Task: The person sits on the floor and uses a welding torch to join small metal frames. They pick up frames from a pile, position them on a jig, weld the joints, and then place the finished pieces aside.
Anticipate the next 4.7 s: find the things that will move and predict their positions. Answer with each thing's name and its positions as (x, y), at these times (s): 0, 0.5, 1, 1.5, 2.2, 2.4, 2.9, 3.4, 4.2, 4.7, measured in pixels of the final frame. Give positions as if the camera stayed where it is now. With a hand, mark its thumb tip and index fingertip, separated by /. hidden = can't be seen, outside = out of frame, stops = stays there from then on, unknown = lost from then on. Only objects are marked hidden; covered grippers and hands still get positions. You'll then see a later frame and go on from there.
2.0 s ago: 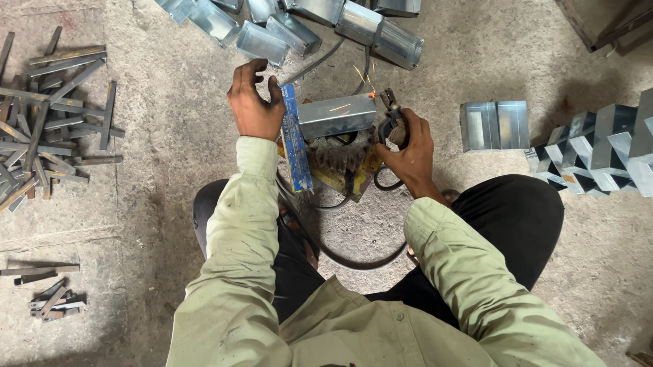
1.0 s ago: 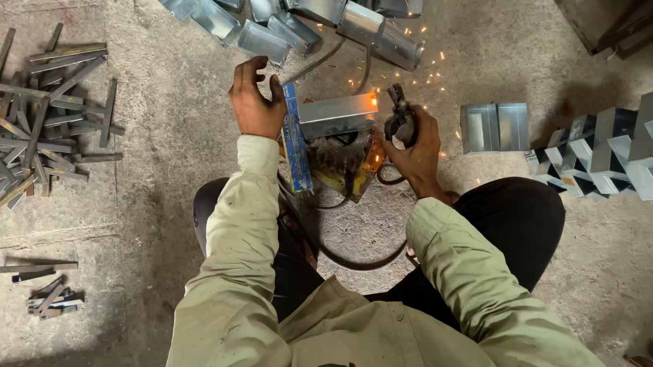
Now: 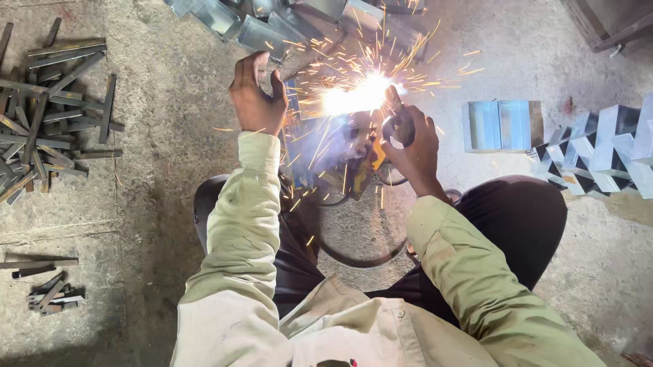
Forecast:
welding electrode holder: (398, 118) (394, 116) (332, 133) (333, 138) (398, 113) (433, 115) (440, 125) (424, 116) (406, 121) (410, 121)
small galvanized metal frame: (337, 108) (337, 108) (337, 108) (337, 108) (337, 108) (340, 120) (339, 111) (351, 121) (343, 102) (354, 100)
left hand: (275, 72)/(267, 52) (263, 67)/(247, 46) (244, 72)/(230, 55) (247, 73)/(230, 56) (266, 80)/(252, 59) (346, 116)/(340, 80) (347, 136)/(342, 127) (335, 104)/(337, 108) (346, 137)/(343, 135) (354, 143)/(353, 140)
right hand: (385, 141)/(402, 107) (388, 130)/(391, 114) (328, 161)/(338, 121) (329, 163)/(339, 126) (386, 122)/(405, 101) (453, 112)/(428, 107) (448, 126)/(433, 121) (409, 131)/(437, 110) (391, 145)/(421, 108) (396, 147)/(408, 109)

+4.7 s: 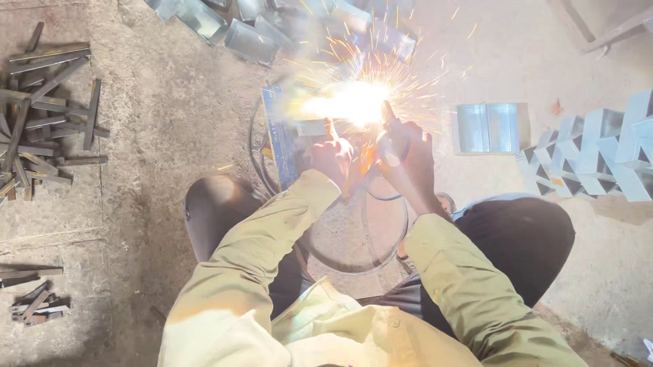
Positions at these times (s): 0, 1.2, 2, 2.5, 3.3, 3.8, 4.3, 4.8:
welding electrode holder: (392, 137) (316, 145) (322, 133) (396, 105) (584, 126) outside outside outside
small galvanized metal frame: (335, 118) (344, 124) (347, 108) (341, 120) hidden hidden hidden hidden
small galvanized metal frame: (471, 128) (471, 128) (471, 128) (471, 128) (471, 128) (471, 128) (466, 91) (423, 142)
left hand: (338, 159)/(338, 156) (355, 160)/(364, 143) (372, 158)/(370, 146) (360, 146)/(359, 128) outside (456, 134)/(482, 115) (450, 138)/(449, 131) (400, 142)/(392, 133)
right hand: (379, 162)/(389, 125) (321, 174)/(331, 130) (326, 160)/(331, 118) (379, 126)/(412, 97) (600, 140)/(579, 128) outside outside outside

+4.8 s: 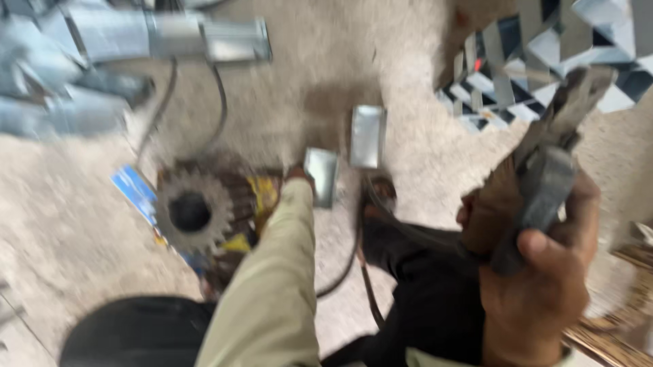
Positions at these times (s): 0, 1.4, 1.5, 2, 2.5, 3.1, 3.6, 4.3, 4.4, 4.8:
welding electrode holder: (531, 168) (178, 260) (179, 257) (183, 256) (186, 255) (183, 243) (174, 249) (177, 247) (185, 241) (199, 218)
small galvanized metal frame: (320, 176) (81, 310) (82, 304) (83, 296) (84, 288) (98, 289) (100, 273) (113, 256) (108, 263) (90, 303)
left hand: (307, 166)/(295, 158) (183, 262)/(170, 245) (184, 255)/(174, 247) (190, 245)/(185, 245) (191, 243)/(184, 242) (185, 245)/(182, 241) (198, 238)/(193, 237) (209, 234)/(206, 228) (205, 233)/(198, 227) (200, 245)/(191, 242)
right hand: (524, 231)/(537, 168) (187, 285)/(173, 244) (185, 284)/(177, 239) (185, 277)/(172, 237) (183, 276)/(174, 238) (185, 267)/(169, 237) (182, 270)/(176, 236) (176, 264)/(176, 235) (183, 259)/(180, 226) (190, 233)/(197, 193)

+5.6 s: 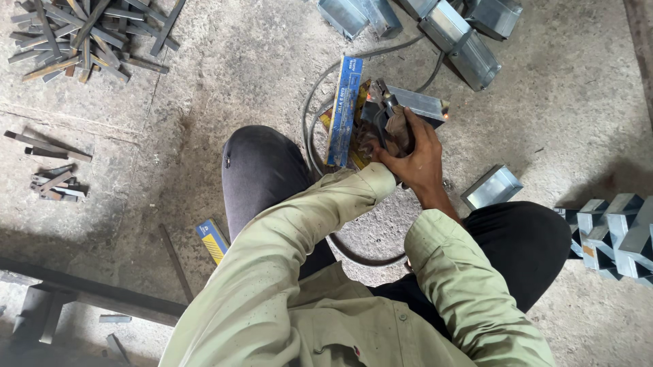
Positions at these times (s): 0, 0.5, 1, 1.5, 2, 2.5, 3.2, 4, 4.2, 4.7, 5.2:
welding electrode holder: (390, 120) (393, 118) (475, 113) (493, 122) (460, 129) (459, 130) (457, 128) (469, 125) (460, 117) (385, 113) (386, 111)
small galvanized metal frame: (410, 106) (414, 106) (398, 114) (383, 101) (410, 93) (403, 106) stops
left hand: (410, 159)/(408, 150) (411, 164)/(410, 152) (403, 121)/(408, 104) (377, 130)/(384, 123) (408, 109)/(412, 67) (394, 112)/(409, 84) (372, 25)/(373, 0) (372, 18)/outside (347, 1)/outside outside (311, 0)/outside
right hand: (378, 152)/(408, 108) (381, 146)/(408, 103) (447, 131)/(494, 106) (464, 138)/(517, 121) (431, 147)/(479, 129) (433, 149)/(479, 130) (432, 149)/(476, 129) (441, 139)/(489, 123) (432, 137)/(476, 117) (373, 140)/(405, 100) (370, 136)/(400, 97)

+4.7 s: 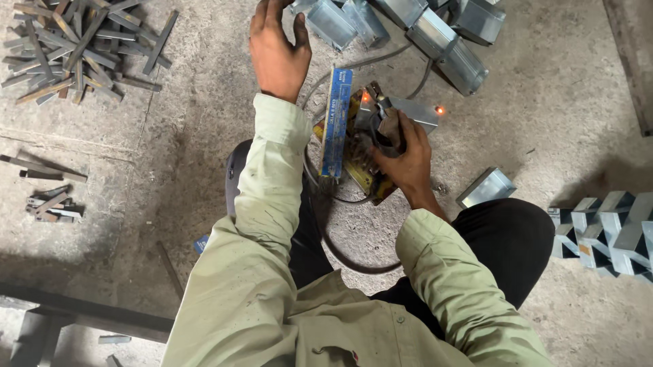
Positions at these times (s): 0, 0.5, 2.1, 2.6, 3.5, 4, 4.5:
welding electrode holder: (383, 122) (384, 120) outside outside outside (607, 148) (506, 112)
small galvanized metal frame: (487, 191) (487, 191) (487, 191) (487, 191) (483, 158) (429, 111) (418, 104)
right hand: (373, 149)/(402, 109) (369, 145)/(397, 106) outside outside outside (612, 154)/(618, 146) (505, 114)/(514, 108)

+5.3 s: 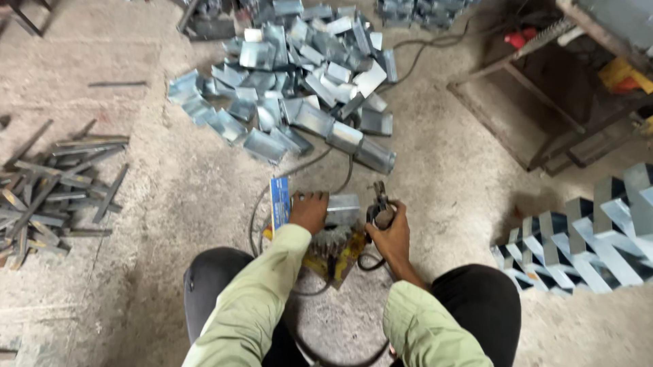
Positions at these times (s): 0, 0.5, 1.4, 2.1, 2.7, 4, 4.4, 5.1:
welding electrode holder: (381, 209) (374, 210) (374, 212) (350, 213) (328, 214) hidden (389, 195) (409, 197)
left hand: (325, 217)/(326, 194) (291, 163)/(286, 147) (287, 155)/(284, 144) (289, 152)/(285, 141) (257, 148)/(250, 139) (259, 148)/(249, 143) (342, 206)/(342, 183) (329, 195)/(330, 184)
right hand: (368, 224)/(391, 202) (363, 229)/(383, 201) (363, 229)/(384, 201) (370, 223)/(391, 199) (326, 238)/(339, 203) (326, 234)/(339, 201) (375, 212)/(402, 193) (392, 215)/(424, 193)

